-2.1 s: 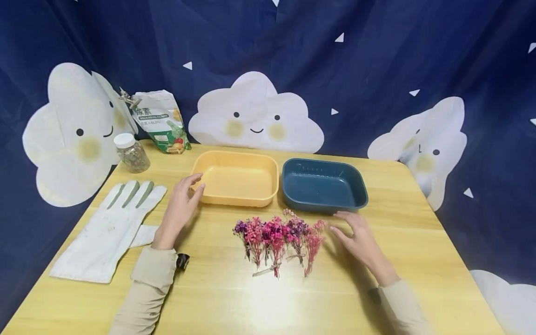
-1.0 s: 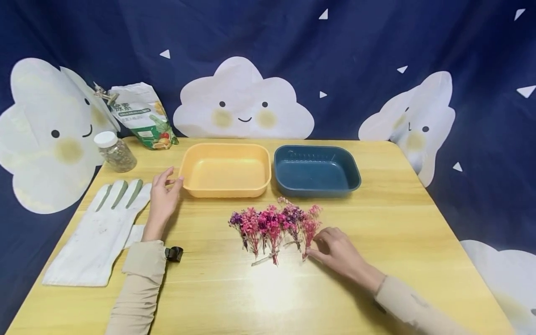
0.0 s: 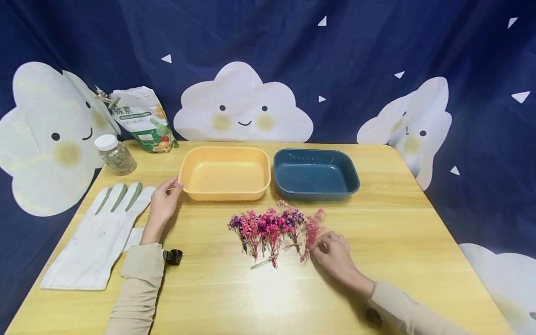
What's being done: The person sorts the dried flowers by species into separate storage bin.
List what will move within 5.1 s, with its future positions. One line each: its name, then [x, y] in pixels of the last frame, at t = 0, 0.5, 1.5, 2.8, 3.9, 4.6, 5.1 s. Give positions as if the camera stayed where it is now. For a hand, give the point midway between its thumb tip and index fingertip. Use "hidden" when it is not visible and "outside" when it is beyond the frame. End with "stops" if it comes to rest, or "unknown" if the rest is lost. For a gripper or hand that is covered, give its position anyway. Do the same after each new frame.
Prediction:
light pink dried flower sprig: [313, 230] [314, 228] [322, 199] [275, 157] [241, 163] [234, 175] [234, 175]
right hand: [311, 251] [316, 245] [325, 222] [280, 170] [247, 171] [243, 173] [254, 168]

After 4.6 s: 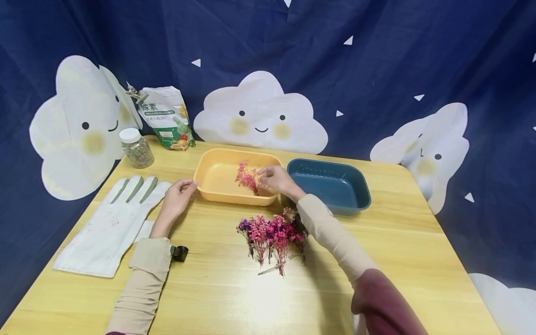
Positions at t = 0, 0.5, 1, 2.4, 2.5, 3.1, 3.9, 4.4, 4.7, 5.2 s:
right hand: [257, 178] [268, 174] [283, 178] [305, 234] [304, 241] [288, 258] [279, 263] stops

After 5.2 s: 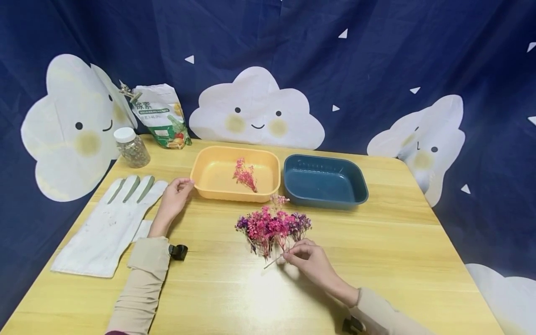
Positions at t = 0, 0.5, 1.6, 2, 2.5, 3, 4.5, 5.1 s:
bright pink dried flower bunch: [276, 230] [277, 224] [293, 170] [279, 160] [253, 156] [234, 161] [231, 170] [230, 170]
right hand: [282, 259] [284, 256] [291, 198] [278, 188] [257, 179] [241, 183] [244, 178] [255, 192]

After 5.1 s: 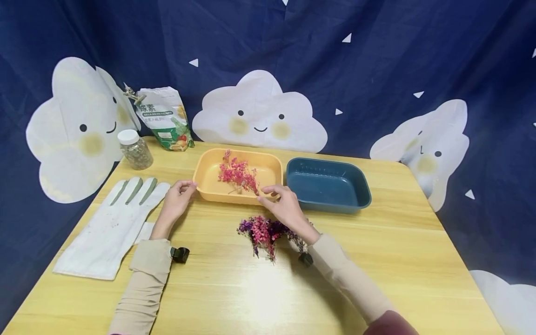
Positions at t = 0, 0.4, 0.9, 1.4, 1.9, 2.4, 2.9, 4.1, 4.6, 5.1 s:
pink dried flower sprig: [262, 234] [262, 234] [262, 234] [262, 234] [262, 233] [262, 234] [262, 235] [266, 220] [265, 202] [261, 183]
right hand: [258, 196] [267, 209] [271, 240] [270, 249] [269, 252] [269, 255] [272, 254] [273, 241] [270, 224] [266, 200]

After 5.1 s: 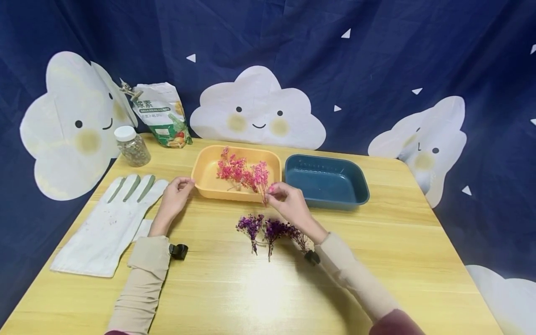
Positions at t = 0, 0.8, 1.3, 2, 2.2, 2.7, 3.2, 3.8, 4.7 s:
pink dried flower sprig: [260, 180] [250, 164] [245, 170] stops
left hand: [190, 180] [190, 180] [190, 180] [190, 181] [189, 180] [185, 175] [225, 185] [247, 234] [244, 242]
right hand: [265, 197] [250, 174] [251, 173] [277, 177] [288, 178] [337, 180] [370, 190] [366, 193] [366, 195]

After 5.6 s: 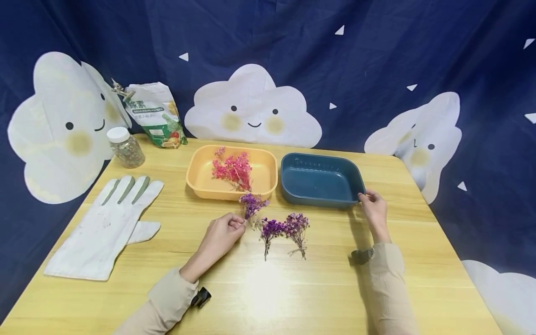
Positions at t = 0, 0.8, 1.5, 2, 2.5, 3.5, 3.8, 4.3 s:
dark purple dried flower sprig: [252, 207] [293, 182] [305, 177] [302, 183] stops
left hand: [244, 226] [280, 198] [298, 183] [297, 184] [282, 205] [264, 249] [258, 249] [254, 241]

